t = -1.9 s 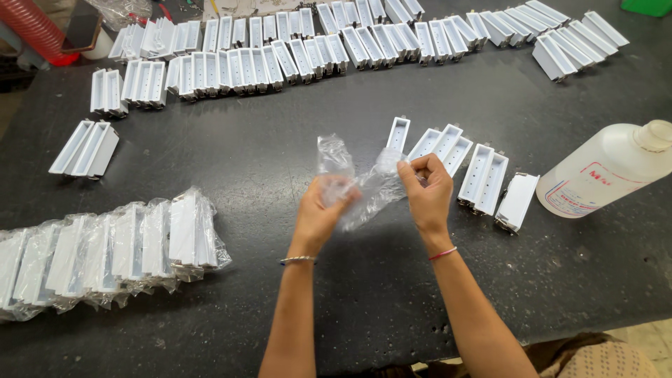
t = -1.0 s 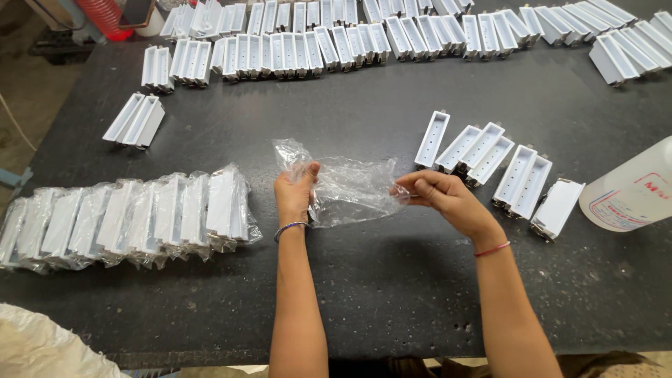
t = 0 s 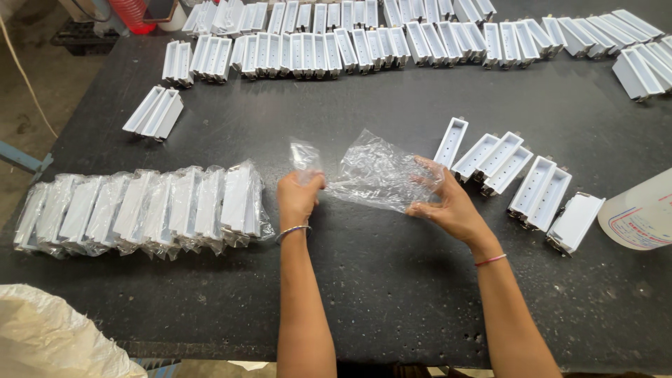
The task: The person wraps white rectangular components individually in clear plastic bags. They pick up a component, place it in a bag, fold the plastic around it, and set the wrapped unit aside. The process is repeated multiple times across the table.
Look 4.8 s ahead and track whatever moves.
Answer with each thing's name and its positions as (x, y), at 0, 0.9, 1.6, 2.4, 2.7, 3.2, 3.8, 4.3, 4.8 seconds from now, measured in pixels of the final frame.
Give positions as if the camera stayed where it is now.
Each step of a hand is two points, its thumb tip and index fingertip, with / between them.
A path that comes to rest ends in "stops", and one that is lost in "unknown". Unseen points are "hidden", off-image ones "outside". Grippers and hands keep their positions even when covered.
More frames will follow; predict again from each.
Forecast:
clear plastic bag: (378, 176) (352, 193) (350, 208) (319, 172) (319, 172) (319, 172) (350, 183) (346, 185) (343, 190)
clear plastic bag: (304, 160) (291, 167) (297, 155) (372, 167) (359, 162) (354, 160) (395, 162) (403, 168) (404, 168)
white rectangular component: (450, 143) (450, 143) (450, 143) (450, 143) (446, 143) (439, 168) (404, 193) (367, 177) (359, 179)
left hand: (322, 176)/(319, 176) (307, 183)/(287, 178) (313, 171)/(298, 168) (369, 189)/(356, 183) (358, 183)/(347, 177) (357, 177)/(346, 172) (396, 187)/(384, 182) (405, 195)/(395, 185) (405, 196)/(396, 181)
right hand: (410, 208)/(418, 160) (379, 232)/(383, 193) (385, 247)/(382, 187) (416, 190)/(420, 171) (416, 184)/(422, 174) (426, 185)/(437, 175) (419, 189)/(414, 184) (397, 205)/(394, 203) (393, 212)/(390, 207)

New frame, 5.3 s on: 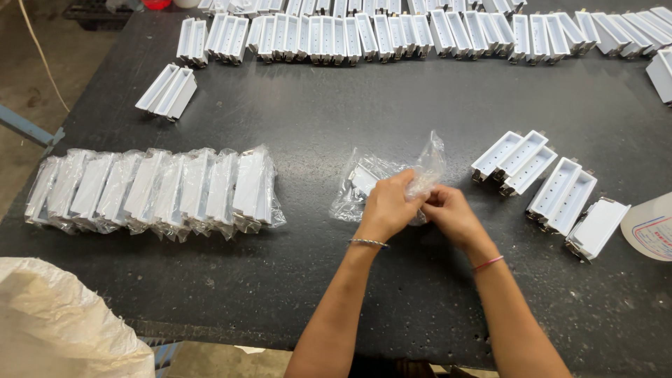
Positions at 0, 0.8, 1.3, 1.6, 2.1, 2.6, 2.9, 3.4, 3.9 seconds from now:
clear plastic bag: (362, 189) (389, 210) stops
clear plastic bag: (428, 168) (409, 161) (439, 176) (447, 176) (521, 289) (527, 304) (536, 289) stops
white rectangular component: (366, 182) (386, 209) (386, 209) (386, 209) (386, 209) (386, 209) (386, 209) (386, 209) (386, 216)
white rectangular component: (596, 228) (596, 228) (596, 228) (596, 228) (588, 230) (566, 272) (534, 256) (543, 258) (543, 258)
left hand: (424, 194)/(415, 179) (428, 187)/(409, 168) (407, 175)/(396, 180) (397, 166)/(389, 166) (468, 265)/(486, 250) (483, 297)/(500, 240) (476, 263)/(482, 209) (369, 171)/(368, 151) (382, 195)/(362, 188)
right hand: (416, 203)/(412, 196) (448, 178)/(442, 165) (460, 170)/(460, 171) (472, 167)/(470, 169) (574, 245)/(593, 250) (586, 314)/(595, 308) (545, 291)/(553, 285) (416, 218)/(428, 204) (418, 179)/(425, 172)

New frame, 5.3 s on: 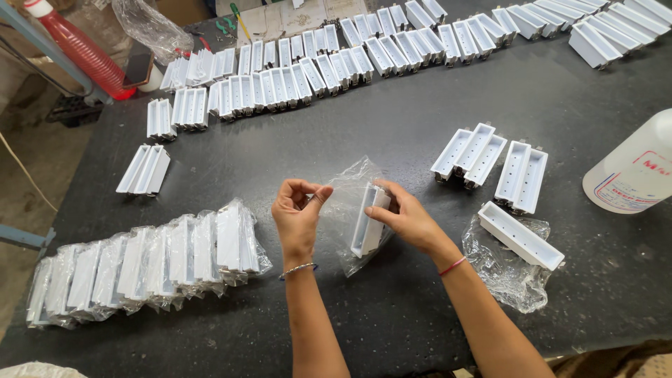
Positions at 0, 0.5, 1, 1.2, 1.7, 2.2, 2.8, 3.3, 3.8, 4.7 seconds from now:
clear plastic bag: (355, 210) (360, 206) (370, 205) (372, 202) (377, 196) (388, 197) (393, 193) (376, 191) (396, 195) (387, 194)
white rectangular component: (370, 220) (370, 218) (373, 219) (373, 217) (376, 213) (385, 214) (389, 208) (372, 202) (384, 199) (377, 200)
left hand: (328, 186)/(315, 189) (351, 194)/(346, 192) (366, 204)/(358, 178) (374, 201)/(368, 171) (382, 192)/(367, 176) (391, 199)/(375, 175) (389, 205)/(379, 171) (380, 194)/(377, 175) (388, 201)/(388, 177) (386, 203)/(376, 195)
right hand: (368, 211)/(374, 184) (372, 207)/(374, 183) (376, 207)/(376, 181) (378, 205)/(374, 181) (386, 205)/(381, 173) (400, 184)/(392, 170) (402, 181)/(394, 168) (415, 171)/(411, 161) (415, 179)/(415, 169) (401, 197)/(391, 177)

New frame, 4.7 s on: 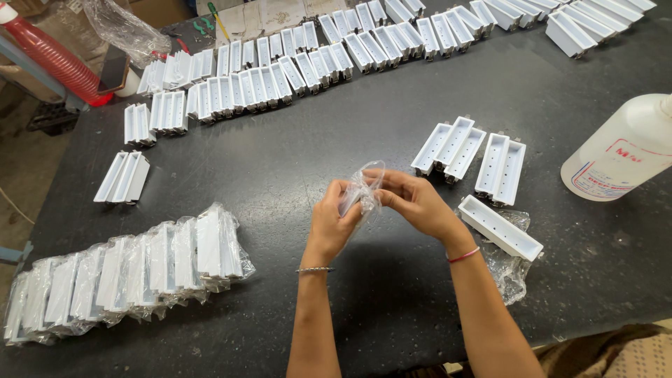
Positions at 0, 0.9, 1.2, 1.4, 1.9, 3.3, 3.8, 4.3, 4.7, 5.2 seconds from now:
clear plastic bag: (360, 193) (365, 198) (370, 197) (372, 197) (373, 203) (364, 200) (368, 199) (363, 197) (359, 198) (362, 203)
white rectangular component: (351, 200) (357, 201) (363, 204) (365, 205) (366, 212) (362, 204) (366, 202) (361, 201) (357, 201) (362, 207)
left hand: (364, 201)/(354, 193) (371, 194)/(362, 187) (370, 193)/(360, 191) (369, 200)/(364, 190) (367, 207)/(366, 187) (372, 196)/(365, 190) (379, 195)/(367, 188) (374, 191)/(362, 188) (368, 190)/(358, 183) (355, 195)/(346, 179)
right hand: (377, 195)/(367, 175) (375, 192)/(373, 182) (371, 194)/(371, 184) (372, 194)/(376, 183) (372, 195)/(376, 186) (376, 192)/(373, 195) (378, 196)/(372, 183) (375, 193)/(365, 177) (373, 191)/(363, 173) (366, 200)/(360, 184)

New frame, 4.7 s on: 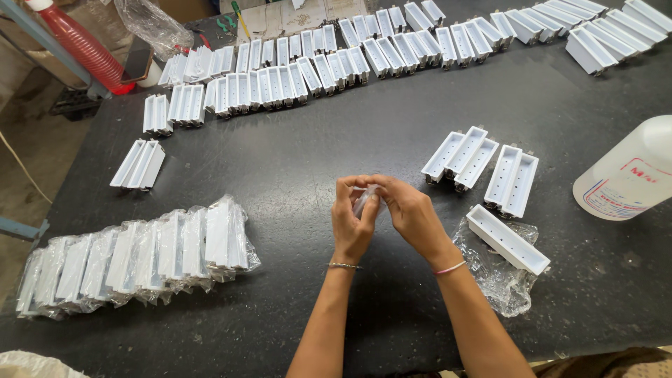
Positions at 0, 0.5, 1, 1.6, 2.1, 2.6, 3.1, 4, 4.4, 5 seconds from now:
clear plastic bag: (364, 200) (367, 205) (351, 206) (354, 178) (266, 206) (259, 215) (254, 234) stops
clear plastic bag: (499, 270) (499, 270) (499, 270) (499, 270) (499, 270) (499, 270) (499, 270) (352, 204) (360, 205) (384, 213)
white rectangular component: (362, 203) (366, 208) (350, 208) (354, 180) (268, 208) (259, 217) (251, 234) stops
white rectangular component: (508, 239) (508, 239) (508, 239) (508, 239) (508, 239) (508, 239) (509, 246) (420, 233) (403, 236) (403, 220)
left hand: (374, 193)/(364, 185) (361, 196)/(353, 180) (347, 183)/(335, 171) (365, 200)/(343, 177) (275, 222)/(258, 196) (260, 225)/(239, 208) (405, 238)/(392, 211) (368, 215)/(365, 203) (381, 221)/(383, 204) (405, 246)/(410, 226)
right hand: (379, 194)/(370, 175) (371, 203)/(366, 186) (362, 214)/(354, 188) (387, 179)/(390, 161) (384, 186)/(380, 178) (387, 200)/(380, 193) (516, 262)/(531, 238) (438, 250)/(426, 240) (417, 243)/(406, 241) (422, 245)/(409, 234)

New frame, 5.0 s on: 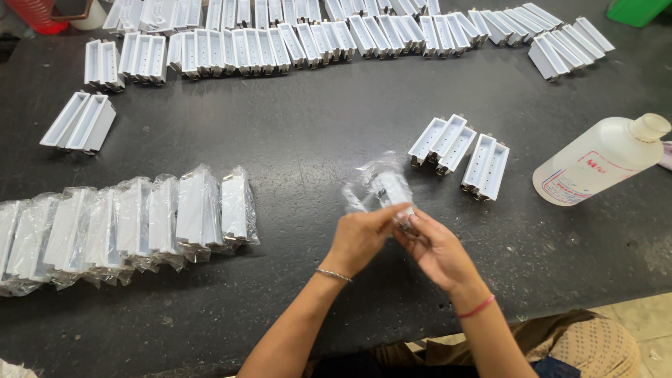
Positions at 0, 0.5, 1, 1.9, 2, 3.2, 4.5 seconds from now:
clear plastic bag: (378, 189) (371, 193) (366, 198) (343, 209) (342, 208) (367, 215) (369, 218)
white rectangular component: (394, 197) (370, 198) (369, 199) (349, 207) (347, 206) (343, 212) (343, 212)
left hand: (402, 221)/(407, 202) (405, 225)/(408, 214) (413, 240)/(427, 222) (314, 210)/(297, 201) (307, 210)/(288, 198) (367, 203)/(359, 175) (372, 203)/(361, 176)
right hand: (413, 221)/(399, 211) (393, 225)/(397, 216) (394, 233)/(396, 226) (376, 235)/(377, 227) (376, 234)/(378, 228) (397, 191)/(393, 186) (386, 221)/(387, 220)

